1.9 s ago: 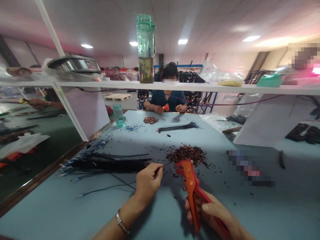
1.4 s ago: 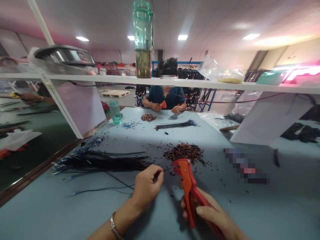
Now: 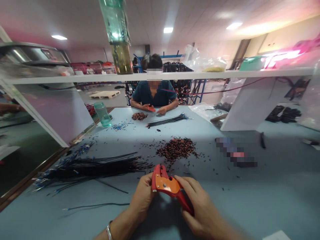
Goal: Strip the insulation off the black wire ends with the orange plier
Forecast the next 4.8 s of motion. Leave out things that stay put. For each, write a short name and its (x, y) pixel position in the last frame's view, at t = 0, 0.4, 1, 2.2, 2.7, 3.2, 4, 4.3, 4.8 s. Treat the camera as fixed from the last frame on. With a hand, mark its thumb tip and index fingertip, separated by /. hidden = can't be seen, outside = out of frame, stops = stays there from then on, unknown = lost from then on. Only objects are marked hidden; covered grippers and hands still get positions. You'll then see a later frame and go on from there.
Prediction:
orange wire stripping plier: (171, 187) (171, 185) (171, 184) (175, 205) (155, 199) (159, 167) (168, 174) (205, 180) (198, 167)
single black wire: (115, 204) (116, 203) (117, 205) (94, 204) (73, 206) (76, 203) (89, 190) (100, 191) (113, 185)
left hand: (173, 185)/(171, 185) (168, 183)/(171, 183) (172, 180)/(167, 187) (142, 160)/(143, 160) (134, 169)/(136, 157) (126, 161)/(126, 160) (130, 157)/(129, 156) (143, 161)/(143, 160) (152, 169)/(152, 166)
right hand: (188, 211)/(173, 178) (184, 206)/(172, 177) (184, 202)/(174, 184) (196, 208)/(178, 192) (174, 208)/(159, 189) (171, 173)/(162, 162) (182, 177)/(170, 167) (221, 196)/(208, 174) (206, 182)/(202, 163)

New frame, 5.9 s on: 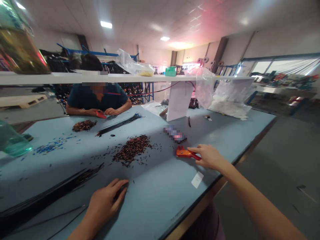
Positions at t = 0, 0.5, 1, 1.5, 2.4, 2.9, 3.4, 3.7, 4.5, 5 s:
orange wire stripping plier: (187, 154) (162, 155) (152, 160) (139, 167) (140, 166) (145, 162) (140, 170) (139, 171) (139, 174) (138, 175)
single black wire: (76, 217) (65, 228) outside outside outside (67, 231) (62, 239) outside outside outside
left hand: (123, 188)/(128, 182) (123, 190)/(129, 183) (114, 185)/(120, 176) (103, 180)/(105, 173) (104, 181)/(108, 179) (121, 169)/(125, 169) (119, 171)/(124, 171) (122, 172)/(126, 172) (115, 171)/(119, 171) (117, 171)/(121, 172)
right hand: (197, 158)/(187, 149) (171, 161)/(161, 150) (159, 168)/(152, 157) (148, 174)/(137, 163) (148, 174)/(139, 161) (146, 173)/(139, 166) (143, 179)/(134, 175) (141, 181)/(133, 176) (141, 185)/(133, 181) (141, 185)/(133, 182)

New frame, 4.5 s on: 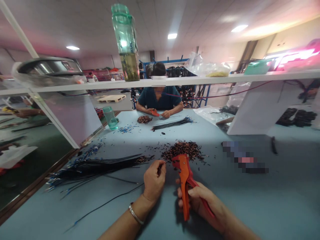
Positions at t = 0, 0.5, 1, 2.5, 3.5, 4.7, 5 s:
single black wire: (123, 194) (123, 194) (123, 194) (125, 191) (125, 189) stops
left hand: (164, 164)/(166, 165) (165, 165)/(167, 167) (166, 167)/(169, 169) (168, 167)/(171, 173) (168, 167)/(171, 171) (169, 167)/(169, 172) (168, 167)/(169, 172)
right hand: (188, 192)/(179, 182) (188, 193)/(179, 184) (188, 196)/(182, 189) (196, 197)/(186, 192) (190, 193)/(187, 193) (186, 192)/(185, 193) (184, 194)/(185, 196)

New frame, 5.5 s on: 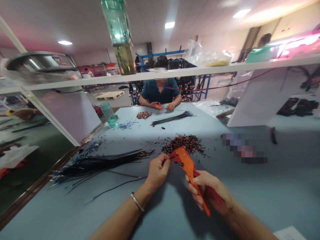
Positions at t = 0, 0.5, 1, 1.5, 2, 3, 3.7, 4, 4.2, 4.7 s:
right hand: (192, 179)/(188, 180) (195, 185)/(185, 180) (197, 188)/(185, 181) (197, 192)/(184, 183) (198, 192)/(186, 183) (199, 196)/(185, 185) (193, 188)/(190, 188) (190, 186)/(191, 191) (187, 182)/(195, 191) (190, 178)/(186, 174)

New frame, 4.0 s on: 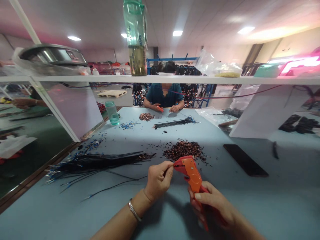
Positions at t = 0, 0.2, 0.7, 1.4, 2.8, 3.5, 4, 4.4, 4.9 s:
orange wire stripping plier: (196, 183) (195, 181) (197, 175) (194, 174) (186, 179) (196, 177) (192, 180) stops
single black wire: (130, 181) (131, 182) (129, 182) (136, 185) (136, 187) (128, 192) (128, 188) stops
left hand: (173, 167)/(176, 171) (172, 166)/(175, 171) (171, 164)/(171, 169) (181, 170)/(179, 176) (189, 176)/(187, 182) (171, 164)/(172, 167) (174, 165)/(174, 169) stops
right hand: (193, 195)/(194, 200) (190, 190)/(197, 201) (194, 186)/(189, 182) (191, 189)/(188, 181) (195, 192)/(191, 188) (197, 187)/(188, 183) (195, 194)/(186, 189) (196, 196)/(187, 191) (197, 194)/(189, 192)

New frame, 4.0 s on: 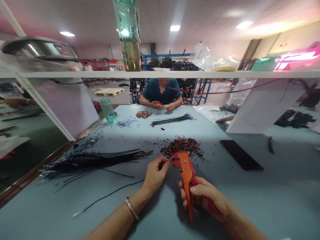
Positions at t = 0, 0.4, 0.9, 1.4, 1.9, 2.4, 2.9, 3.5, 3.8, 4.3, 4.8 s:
orange wire stripping plier: (188, 177) (188, 178) (190, 178) (189, 177) (196, 172) (192, 172) (179, 179) (180, 176) (181, 176) (184, 173) (188, 176)
single black wire: (123, 187) (124, 187) (124, 185) (125, 183) (124, 183) (127, 182) (132, 181) (133, 180) (134, 180) (133, 179) (127, 179)
left hand: (170, 162)/(170, 166) (169, 163)/(170, 167) (170, 163)/(172, 167) (170, 162)/(171, 167) (168, 160)/(167, 165) (171, 163)/(169, 168) (179, 170)/(176, 173) (185, 176)/(182, 175) (185, 176)/(183, 176) (179, 167)/(178, 171) (169, 160)/(170, 161)
right hand: (190, 190)/(182, 185) (191, 192)/(182, 188) (192, 190)/(185, 188) (186, 189)/(186, 191) (191, 178)/(188, 180) (187, 184)/(184, 181) (185, 191)/(180, 177) (186, 187)/(182, 174) (189, 187)/(183, 177) (190, 186)/(187, 183) (188, 187)/(181, 183)

